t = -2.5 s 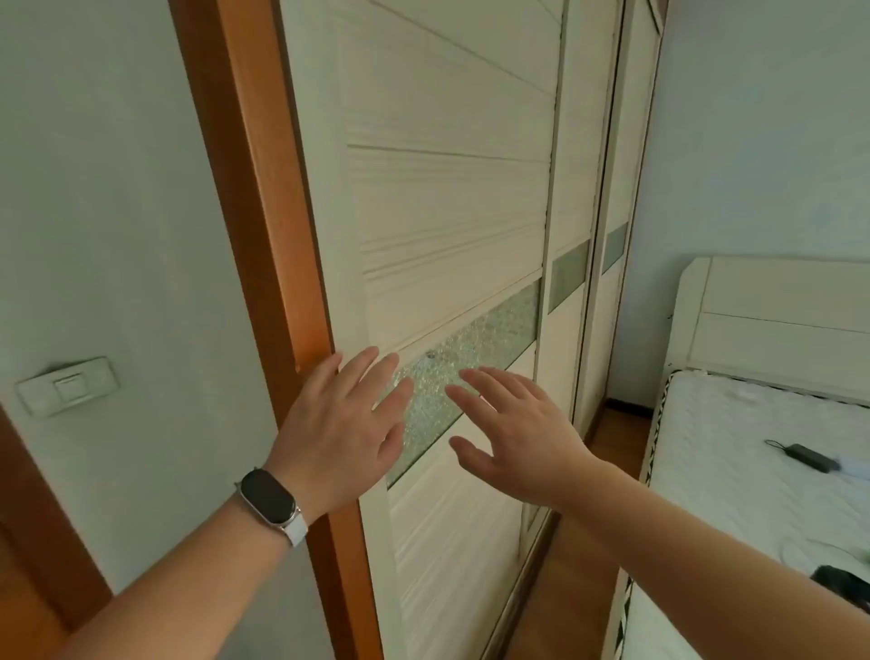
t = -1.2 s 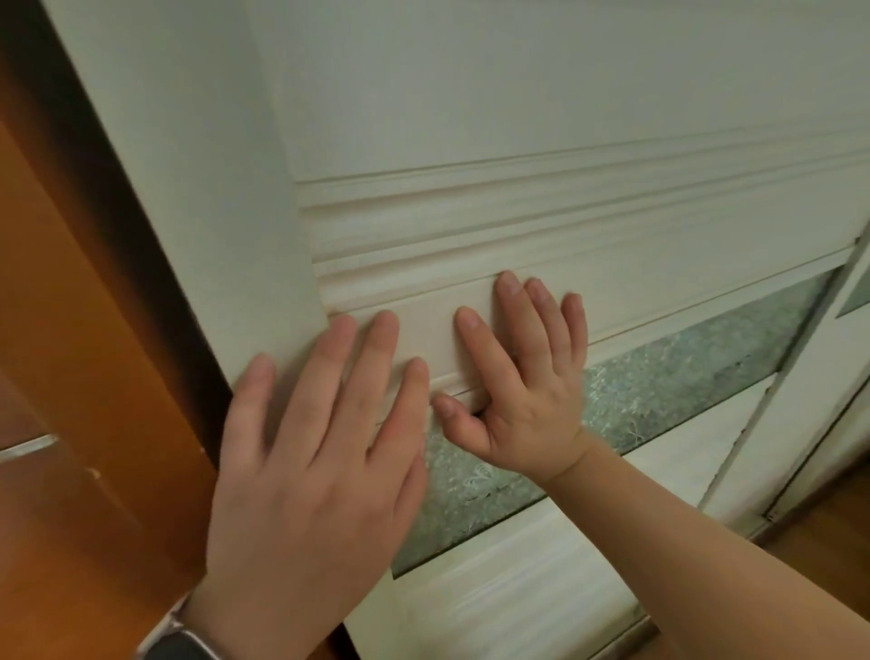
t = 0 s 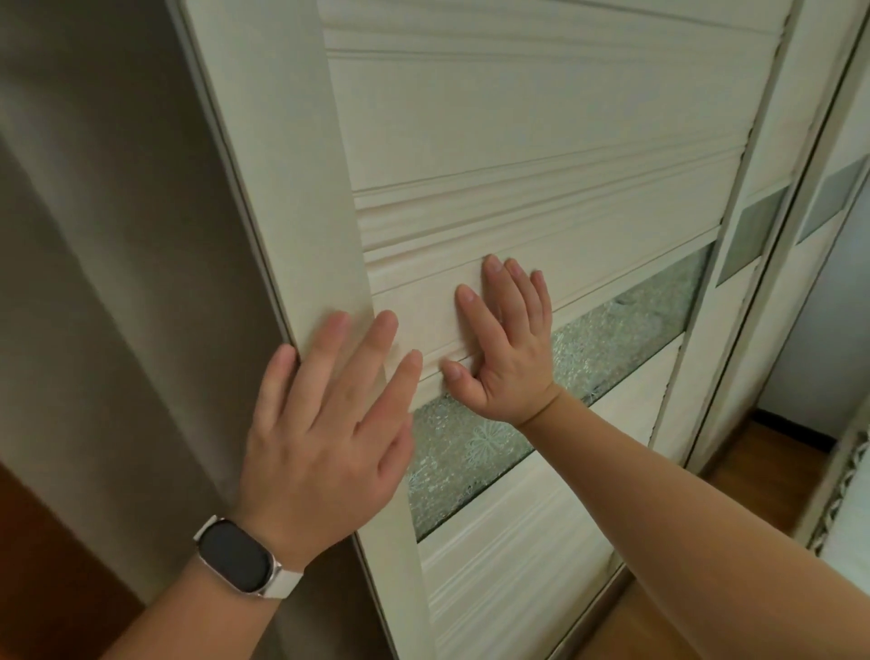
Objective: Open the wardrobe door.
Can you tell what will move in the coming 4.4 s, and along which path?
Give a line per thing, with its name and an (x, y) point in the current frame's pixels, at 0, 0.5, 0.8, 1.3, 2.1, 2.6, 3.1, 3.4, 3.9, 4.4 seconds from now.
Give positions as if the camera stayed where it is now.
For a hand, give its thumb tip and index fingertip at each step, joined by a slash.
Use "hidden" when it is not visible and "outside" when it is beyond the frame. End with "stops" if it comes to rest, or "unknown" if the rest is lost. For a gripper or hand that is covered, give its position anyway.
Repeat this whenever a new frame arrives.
cream sliding wardrobe door: (544, 272) (641, 222) (668, 218) (673, 195) (709, 191) (746, 181) (762, 174) (764, 179) (723, 227) (723, 227)
left hand: (397, 398)/(399, 341) (501, 344)/(505, 298) (534, 325)/(537, 282) (576, 310)/(577, 266) (609, 291)/(612, 253) (662, 262)/(665, 231) (684, 249)/(686, 222) (688, 259)/(695, 229) (590, 358)/(586, 329) (452, 447)/(441, 428)
right hand: (443, 344)/(462, 271) (530, 303)/(546, 243) (548, 298)/(559, 243) (578, 280)/(598, 221) (618, 262)/(630, 215) (666, 240)/(677, 200) (688, 229)/(697, 193) (691, 232)/(705, 200) (634, 336)/(633, 309) (492, 432)/(485, 406)

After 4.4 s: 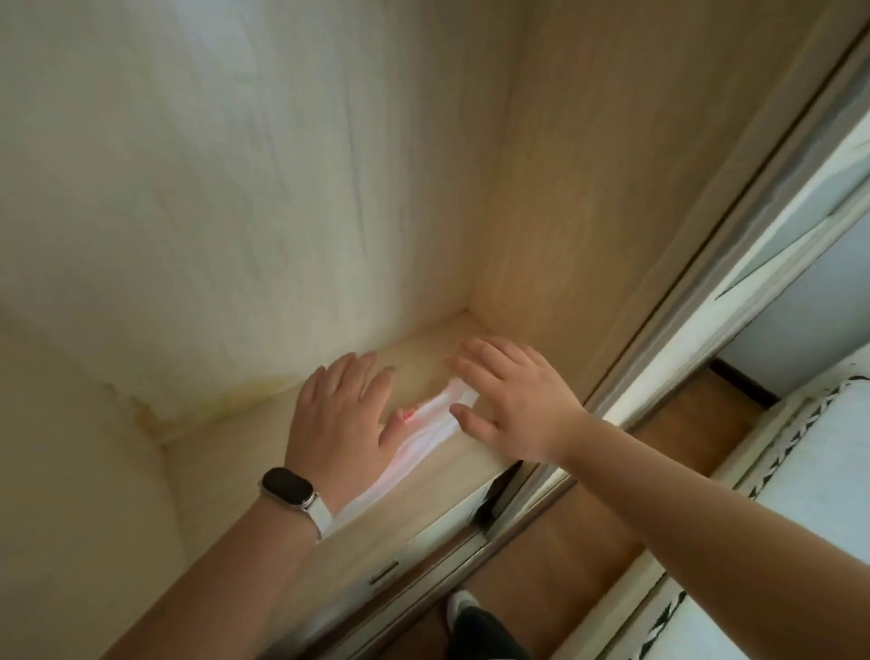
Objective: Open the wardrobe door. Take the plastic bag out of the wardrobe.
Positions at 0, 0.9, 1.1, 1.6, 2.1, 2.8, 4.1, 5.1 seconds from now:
white plastic bag with red print: (412, 442) (412, 442) (412, 442) (416, 443) (413, 450) (376, 450) (342, 451) outside
left hand: (395, 412)/(384, 379) (322, 496)/(312, 489) (315, 503)/(303, 494) (311, 511)/(301, 520) (303, 495)/(301, 511) (297, 417)/(296, 437) (335, 383)/(339, 390) outside
right hand: (454, 404)/(452, 361) (378, 447)/(371, 435) (375, 464)/(368, 449) (368, 483)/(363, 462) (369, 485)/(368, 472) (375, 437)/(374, 430) (349, 464)/(323, 398) outside

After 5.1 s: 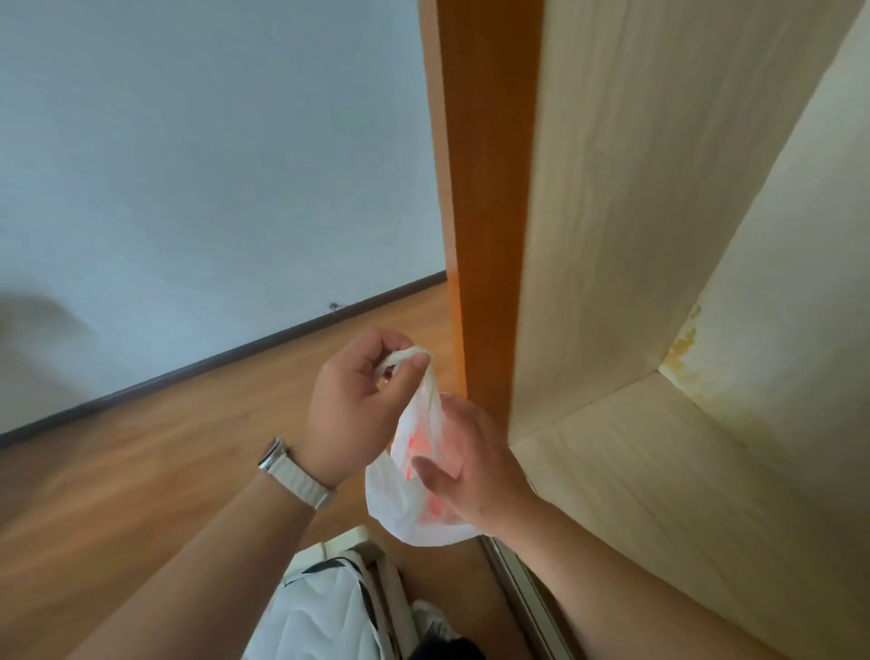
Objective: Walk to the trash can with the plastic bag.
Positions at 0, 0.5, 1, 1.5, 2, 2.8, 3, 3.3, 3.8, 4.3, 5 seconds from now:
white plastic bag with red print: (415, 469) (249, 339) (116, 302) (53, 265) (58, 232) (8, 216) outside outside outside outside outside
left hand: (427, 351)/(418, 359) (266, 273)/(266, 280) (135, 250)/(134, 257) (39, 235)/(39, 241) (15, 200)/(13, 204) outside outside outside outside outside outside
right hand: (408, 454)/(432, 394) (292, 372)/(305, 323) (183, 355)/(196, 299) (102, 314)/(96, 277) (56, 269)/(36, 248) (21, 257)/(2, 238) outside outside outside outside outside

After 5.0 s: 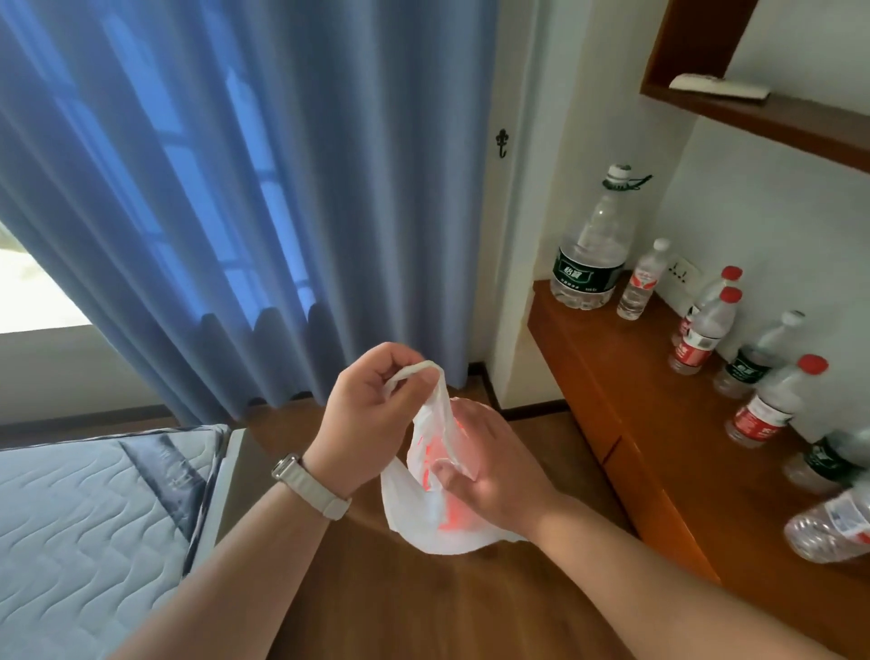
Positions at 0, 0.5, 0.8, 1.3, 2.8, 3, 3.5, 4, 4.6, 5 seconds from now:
white plastic bag with red print: (432, 474) (313, 378) (293, 331) (283, 252) (26, 226) (10, 223) outside outside outside outside
left hand: (430, 369)/(429, 373) (296, 288)/(295, 291) (273, 252)/(272, 252) (261, 196)/(260, 197) outside outside outside outside outside outside
right hand: (427, 458)/(439, 401) (318, 368)/(325, 326) (292, 335)/(294, 299) (278, 265)/(270, 236) (23, 246)/outside (4, 243)/outside outside outside outside outside

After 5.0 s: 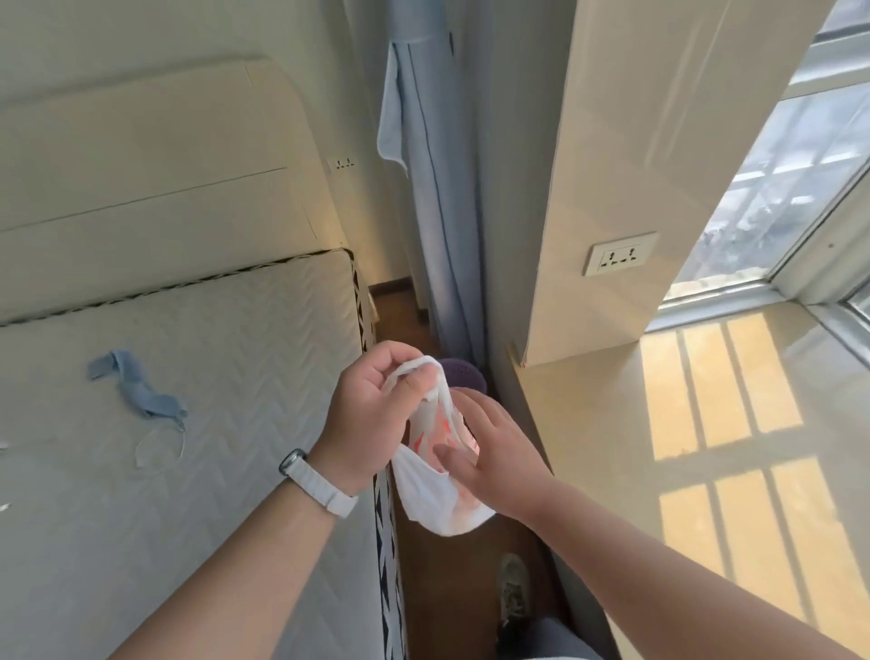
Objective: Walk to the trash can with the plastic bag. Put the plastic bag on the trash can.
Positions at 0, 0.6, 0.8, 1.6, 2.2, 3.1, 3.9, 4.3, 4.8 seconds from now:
white plastic bag with red print: (435, 460) (427, 335) (417, 326) (426, 369) (437, 394) (450, 391) (449, 392) (441, 392) (454, 398)
left hand: (430, 367)/(432, 366) (416, 259)/(417, 261) (408, 263)/(410, 267) (423, 339)/(424, 339) (431, 369)/(431, 370) (415, 378)/(413, 368) (450, 399)/(453, 396) (448, 404)/(448, 405) (444, 402)/(442, 406)
right hand: (436, 443)/(442, 393) (432, 334)/(437, 304) (423, 327)/(431, 301) (433, 365)/(438, 351) (452, 385)/(454, 391) (494, 388)/(496, 398) (473, 383)/(472, 379) (443, 403)/(446, 387) (483, 410)/(483, 411)

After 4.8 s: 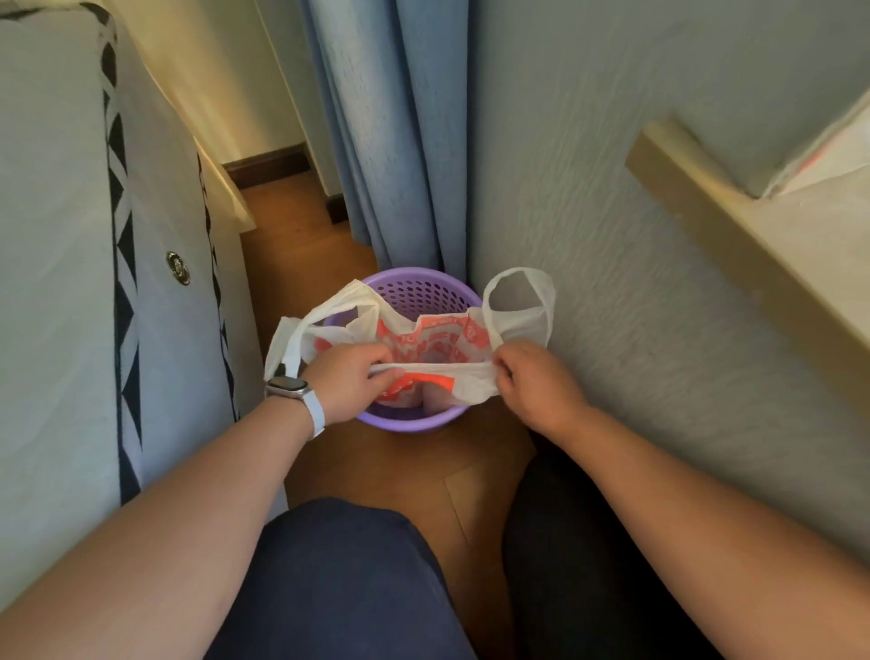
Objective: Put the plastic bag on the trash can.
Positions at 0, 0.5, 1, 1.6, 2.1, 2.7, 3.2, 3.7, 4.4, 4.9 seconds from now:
white plastic bag with red print: (424, 354) (413, 349) (413, 321) (407, 323) (406, 320) (411, 351) (411, 354) (419, 353) (407, 325) (407, 329)
purple plastic trash can: (412, 354) (412, 354) (412, 354) (412, 354) (412, 354) (412, 354) (412, 354) (412, 354) (429, 383) (411, 409)
left hand: (401, 367)/(397, 379) (403, 347)/(412, 357) (389, 342)/(390, 287) (358, 312)/(361, 293) (370, 343)/(371, 343) (343, 414)/(340, 413) (355, 429)/(354, 423) (416, 397)/(391, 401) (449, 364)/(457, 329) (403, 326)/(419, 308)
right hand: (500, 371)/(499, 373) (431, 351)/(423, 347) (439, 339)/(442, 306) (452, 316)/(444, 267) (436, 343)/(453, 343) (490, 407)/(493, 411) (491, 420)/(484, 422) (495, 386)/(492, 368) (462, 366)/(464, 323) (429, 331)/(431, 290)

